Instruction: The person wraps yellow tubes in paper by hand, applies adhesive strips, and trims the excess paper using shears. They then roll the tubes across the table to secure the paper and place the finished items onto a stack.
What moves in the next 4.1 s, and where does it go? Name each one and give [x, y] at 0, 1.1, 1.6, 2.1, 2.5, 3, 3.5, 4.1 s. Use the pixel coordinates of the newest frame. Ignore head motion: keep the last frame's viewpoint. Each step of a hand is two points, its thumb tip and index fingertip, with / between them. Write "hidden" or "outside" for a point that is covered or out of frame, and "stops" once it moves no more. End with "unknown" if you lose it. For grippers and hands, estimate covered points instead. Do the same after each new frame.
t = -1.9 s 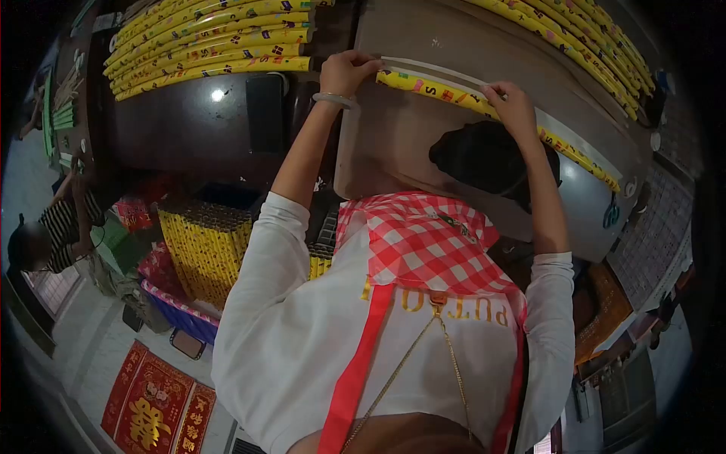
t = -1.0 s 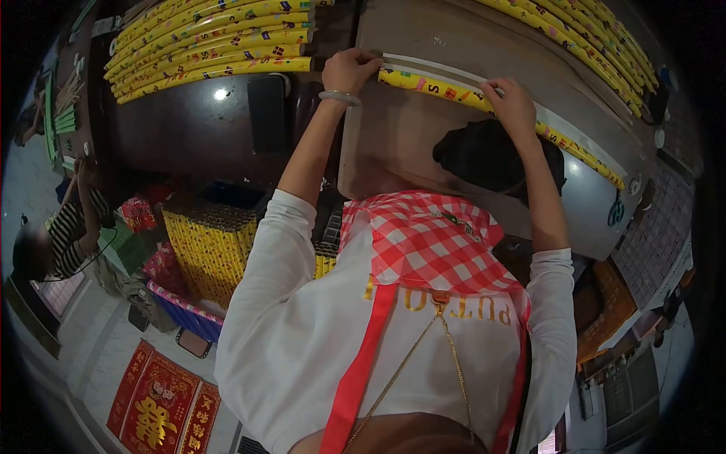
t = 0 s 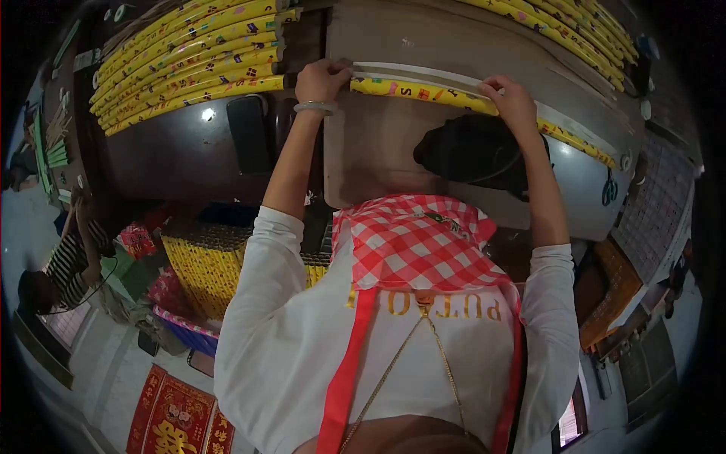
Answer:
yellow patterned paper tube: [485, 106] [499, 110] [498, 110] [497, 108] [513, 115] [504, 111] [493, 107] [542, 134]
thin brown paper strip: [476, 89] [500, 94] [499, 93] [498, 94] [513, 101] [508, 98] [497, 95] [548, 124]
left hand: [349, 72]/[342, 70] [349, 71]/[340, 70] [349, 71]/[340, 70] [349, 72]/[333, 67] [349, 73]/[332, 67] [348, 72]/[328, 65] [345, 70]/[330, 64] [490, 91]/[484, 87]
right hand: [481, 84]/[486, 85] [520, 98]/[523, 101] [519, 98]/[521, 100] [522, 98]/[527, 95] [455, 85]/[450, 78] [432, 102]/[428, 81] [506, 109]/[505, 96] [594, 171]/[592, 160]

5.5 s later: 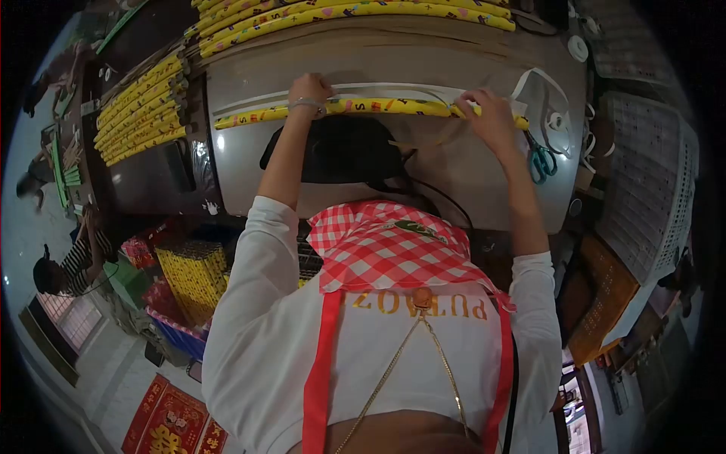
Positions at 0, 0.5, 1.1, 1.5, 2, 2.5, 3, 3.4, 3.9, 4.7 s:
yellow patterned paper tube: [369, 106] [364, 105] [370, 108] [370, 107] [367, 108] [369, 106] [368, 108] [379, 106] [384, 106] [368, 106]
left hand: [334, 90]/[324, 87] [336, 91]/[326, 89] [336, 92]/[324, 89] [336, 93]/[326, 90] [336, 92]/[325, 90] [335, 93]/[327, 90] [336, 93]/[325, 90] [334, 93]/[325, 90] [333, 91]/[320, 86] [431, 89]/[429, 82]
right hand: [464, 101]/[469, 98] [449, 96]/[453, 103] [479, 99]/[491, 102] [478, 100]/[488, 103] [491, 104]/[499, 99] [384, 109]/[390, 88] [403, 114]/[404, 96] [474, 111]/[478, 100] [467, 112]/[475, 104] [467, 112]/[473, 106]

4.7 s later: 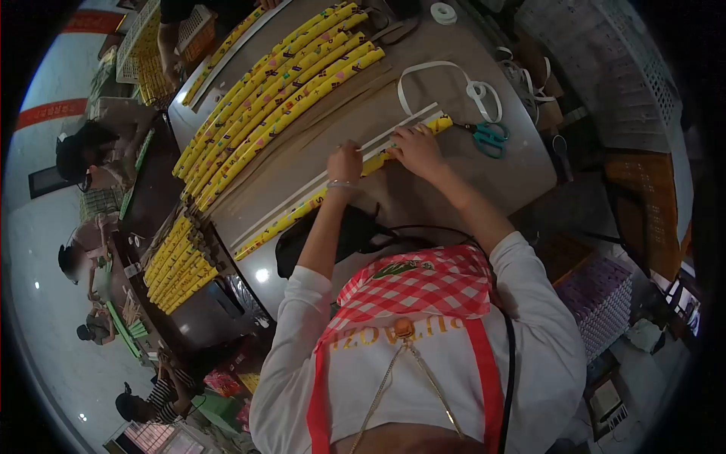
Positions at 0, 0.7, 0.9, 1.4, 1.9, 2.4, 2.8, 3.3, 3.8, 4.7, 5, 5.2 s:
yellow patterned paper tube: [321, 195] [332, 192] [328, 193] [333, 188] [327, 196] [335, 190] [317, 200] [322, 198] [280, 196] [295, 209] stops
thin brown paper strip: [316, 185] [316, 185] [316, 185] [316, 185] [316, 185] [316, 185] [316, 185] [316, 185] [282, 178] [291, 190] [292, 192] [295, 196]
white tape backing strip: [431, 64] [449, 67] [470, 47] [531, 60] [532, 72] [532, 72] hidden hidden hidden hidden hidden hidden
teal-handled scissors: [484, 135] [484, 135] [484, 135] [484, 135] [484, 135] [479, 135] [493, 146] [499, 150] stops
left hand: [359, 151]/[354, 147] [389, 140]/[378, 137] [387, 143]/[376, 139] [386, 144]/[374, 139] [388, 143]/[375, 139] [385, 140]/[376, 131] [346, 147]/[341, 141] [258, 242]/[250, 231] [240, 232]/[235, 221] [257, 248]/[250, 243] [257, 250]/[250, 243] [259, 254]/[252, 248]
right hand: [392, 149]/[395, 140] [434, 91]/[442, 94] [484, 62]/[489, 73] [547, 73]/[551, 73] [427, 133]/[423, 123] [470, 103]/[470, 98] [489, 153]/[498, 137] [383, 163]/[375, 149] [365, 152]/[354, 143] [372, 164]/[368, 148] [372, 171]/[370, 154] [374, 175]/[369, 160]

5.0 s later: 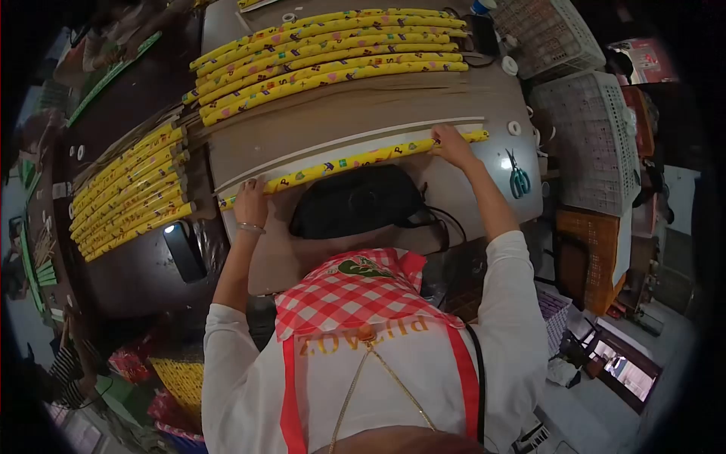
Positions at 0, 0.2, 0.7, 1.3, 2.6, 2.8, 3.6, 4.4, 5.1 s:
yellow patterned paper tube: [347, 162] [347, 164] [345, 163] [348, 167] [354, 156] [358, 145] hidden [354, 131] [342, 134]
left hand: [265, 195]/[261, 183] [266, 200]/[261, 190] [265, 193]/[262, 181] [263, 201]/[265, 189] [275, 191]/[263, 173] [276, 178]/[258, 155] unknown
right hand: [431, 154]/[437, 139] [432, 158]/[435, 143] [435, 152]/[433, 138] [436, 153]/[433, 141] [443, 141]/[434, 125] [424, 135]/[424, 114] unknown

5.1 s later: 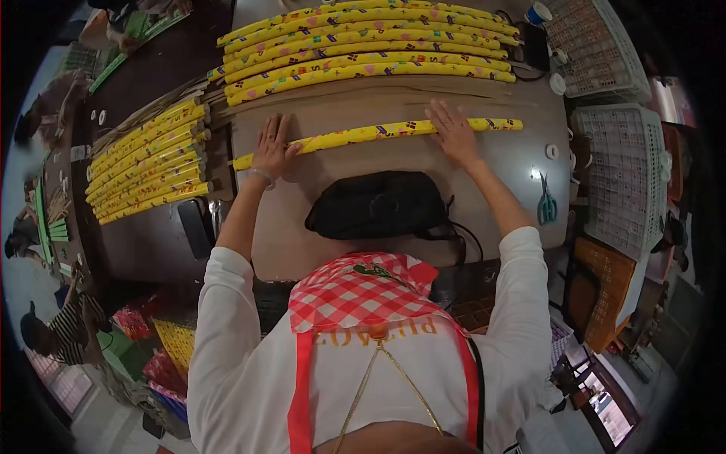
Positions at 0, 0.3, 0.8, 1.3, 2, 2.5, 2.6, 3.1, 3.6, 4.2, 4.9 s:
yellow patterned paper tube: [372, 133] [363, 140] [343, 146] [326, 151] [313, 158] [344, 145] [353, 141] [375, 136] [373, 136] [362, 146] [247, 342]
right hand: [435, 135]/[426, 113] [434, 150]/[410, 145] [425, 137]/[398, 144] [398, 135]/[372, 130] [380, 140]/[353, 133] [385, 156]/[380, 128] [421, 154]/[418, 127] [491, 134]/[529, 140] [451, 132]/[492, 102] [439, 140]/[442, 109] [402, 278]/[412, 263]

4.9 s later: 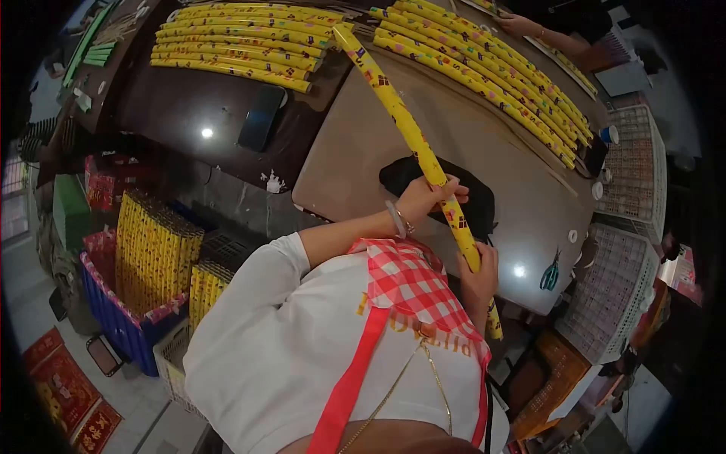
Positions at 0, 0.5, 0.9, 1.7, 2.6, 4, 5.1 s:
yellow patterned paper tube: [437, 179] [407, 176] [391, 167] [379, 95] [244, 14] [258, 15] [258, 15]
yellow patterned paper tube: hidden hidden hidden hidden hidden [201, 273] [489, 146]
left hand: [455, 182]/[457, 181] [346, 105]/[356, 104] [303, 91]/[313, 92] [238, 119]/[241, 114] [304, 300]/[306, 301] [211, 232]/[209, 225] [533, 237]/[535, 231]
right hand: [460, 255]/[476, 244] [443, 264]/[459, 250] [444, 262]/[457, 248] [428, 184]/[439, 166] [261, 17]/[263, 13] [349, 168]/[334, 157] [546, 199]/[555, 190]

